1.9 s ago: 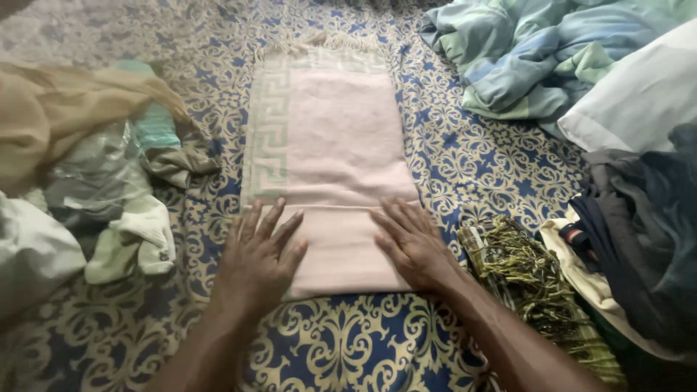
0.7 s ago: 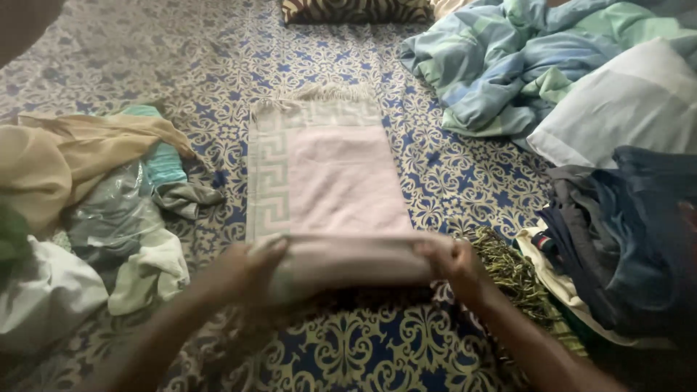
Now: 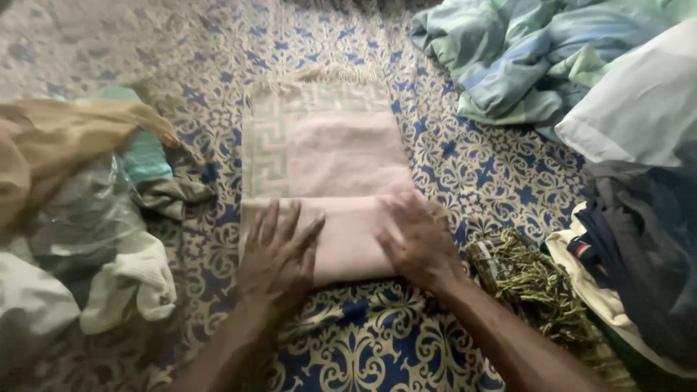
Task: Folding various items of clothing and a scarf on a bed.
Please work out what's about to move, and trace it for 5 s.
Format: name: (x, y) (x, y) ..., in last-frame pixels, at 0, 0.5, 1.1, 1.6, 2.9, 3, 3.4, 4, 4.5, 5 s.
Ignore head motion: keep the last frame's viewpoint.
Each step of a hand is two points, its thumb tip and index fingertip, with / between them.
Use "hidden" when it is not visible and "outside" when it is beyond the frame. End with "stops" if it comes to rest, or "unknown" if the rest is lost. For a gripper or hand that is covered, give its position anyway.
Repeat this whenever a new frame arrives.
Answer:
pink fringed scarf: (329, 185) (329, 181) (327, 179) (335, 140) (326, 128) (326, 126) (326, 121) (328, 115) (320, 119) (320, 120)
left hand: (298, 238)/(307, 204) (320, 243)/(321, 213) (288, 285)/(296, 237) (287, 178)/(281, 173) (320, 173)/(314, 136) (320, 187)/(313, 138) (287, 172)/(296, 148) (293, 85)/(287, 90) (330, 99)/(324, 84) (329, 103)/(323, 87)
right hand: (399, 229)/(413, 189) (373, 235)/(375, 203) (416, 273)/(405, 229) (417, 159)/(430, 151) (357, 169)/(360, 135) (364, 186)/(364, 139) (396, 161)/(392, 146) (382, 84)/(398, 82) (342, 111)/(348, 90) (342, 113)/(348, 90)

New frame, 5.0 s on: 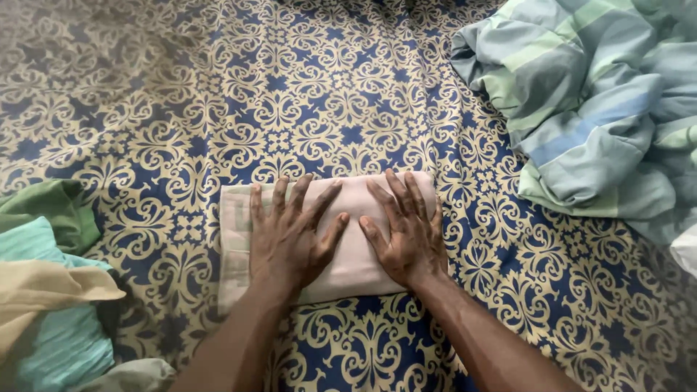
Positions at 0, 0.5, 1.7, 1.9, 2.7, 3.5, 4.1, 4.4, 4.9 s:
pink fringed scarf: (331, 237) (335, 237) outside outside (588, 341) (509, 305) (661, 373) stops
left hand: (345, 220)/(337, 180) (337, 219)/(319, 206) outside outside (502, 347)/(485, 287) (462, 330)/(459, 307) outside unknown
right hand: (363, 223)/(373, 183) (361, 233)/(389, 203) (565, 329)/(563, 305) outside/(591, 306) (656, 326)/outside (582, 319)/(626, 297) outside unknown

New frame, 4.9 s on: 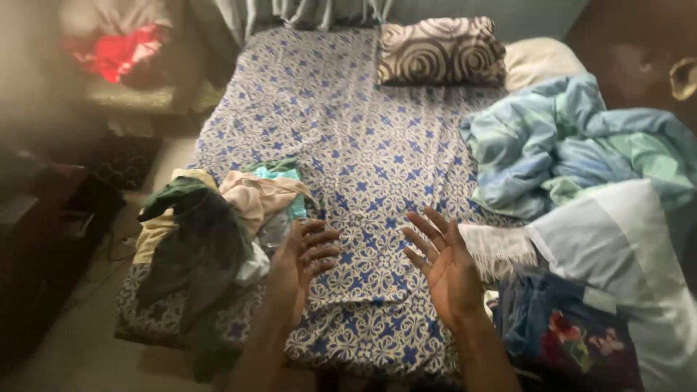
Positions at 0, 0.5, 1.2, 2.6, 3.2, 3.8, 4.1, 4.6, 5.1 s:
black jeans: (196, 256) (196, 256) (196, 256) (267, 159) (391, 29) (481, 125) (415, 81) outside (377, 49)
left hand: (292, 226)/(321, 226) (259, 241)/(287, 242) (234, 215)/(247, 221) (143, 140)/(156, 102) outside (384, 89)/(396, 93) outside outside outside
right hand: (459, 223)/(428, 209) (386, 215)/(367, 209) (258, 183)/(256, 187) (256, 84)/(259, 95) outside outside outside outside outside

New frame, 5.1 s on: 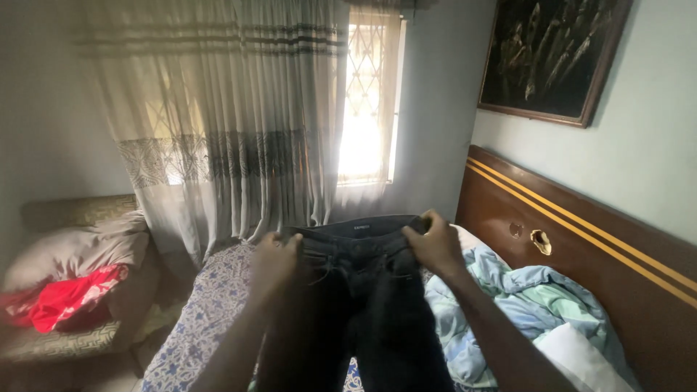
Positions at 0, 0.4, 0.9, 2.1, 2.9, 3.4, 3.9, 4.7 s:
black jeans: (357, 310) (344, 305) (338, 301) (338, 288) (361, 293) (357, 302) (356, 312) (375, 334)
left hand: (300, 237)/(283, 239) (332, 236)/(325, 233) (309, 228)/(308, 222) (302, 227)/(297, 222) (350, 245)/(349, 240) (343, 244)/(339, 242) (330, 255)/(302, 249) (349, 295)/(346, 306)
right hand: (405, 233)/(419, 228) (362, 225)/(344, 232) (364, 265)/(376, 226) (384, 234)/(386, 232) (410, 209)/(369, 223) (378, 247)/(377, 234) (380, 288)/(376, 279) (391, 280)/(389, 280)

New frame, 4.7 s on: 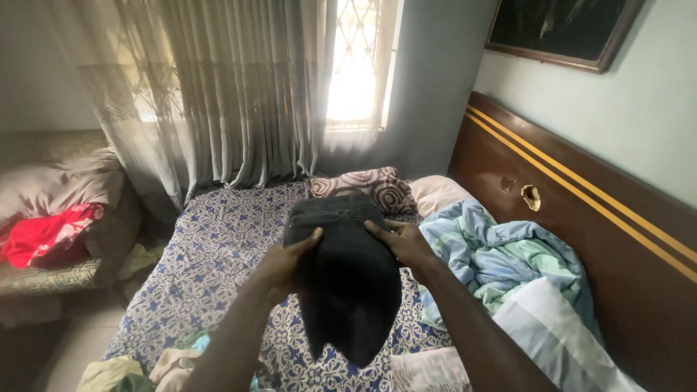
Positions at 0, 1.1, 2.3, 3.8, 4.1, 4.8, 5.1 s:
black jeans: (346, 278) (341, 316) (336, 285) (448, 340) (523, 373) (542, 391) (544, 389)
left hand: (320, 239)/(319, 250) (289, 305)/(270, 310) (310, 332)/(334, 316) (424, 316)/(425, 321) (497, 342)/(496, 350) (539, 387)/(499, 368) (553, 391)/(550, 361)
right hand: (366, 224)/(365, 225) (360, 277)/(346, 280) (365, 256)/(367, 262) (462, 318)/(459, 313) (543, 352)/(544, 340) outside/(603, 381) outside/(590, 379)

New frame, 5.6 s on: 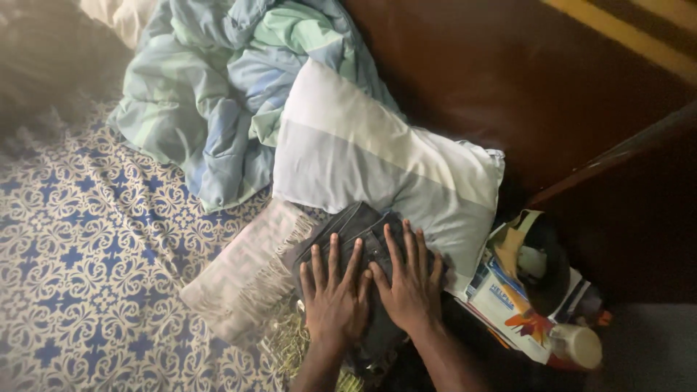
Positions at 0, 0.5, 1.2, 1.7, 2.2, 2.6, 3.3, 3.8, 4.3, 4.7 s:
black jeans: (354, 272) (360, 302) (360, 302) hidden hidden hidden hidden hidden hidden hidden
left hand: (366, 275)/(355, 240) (327, 311)/(313, 267) unknown
right hand: (373, 267)/(391, 227) (365, 296)/(390, 240) outside unknown

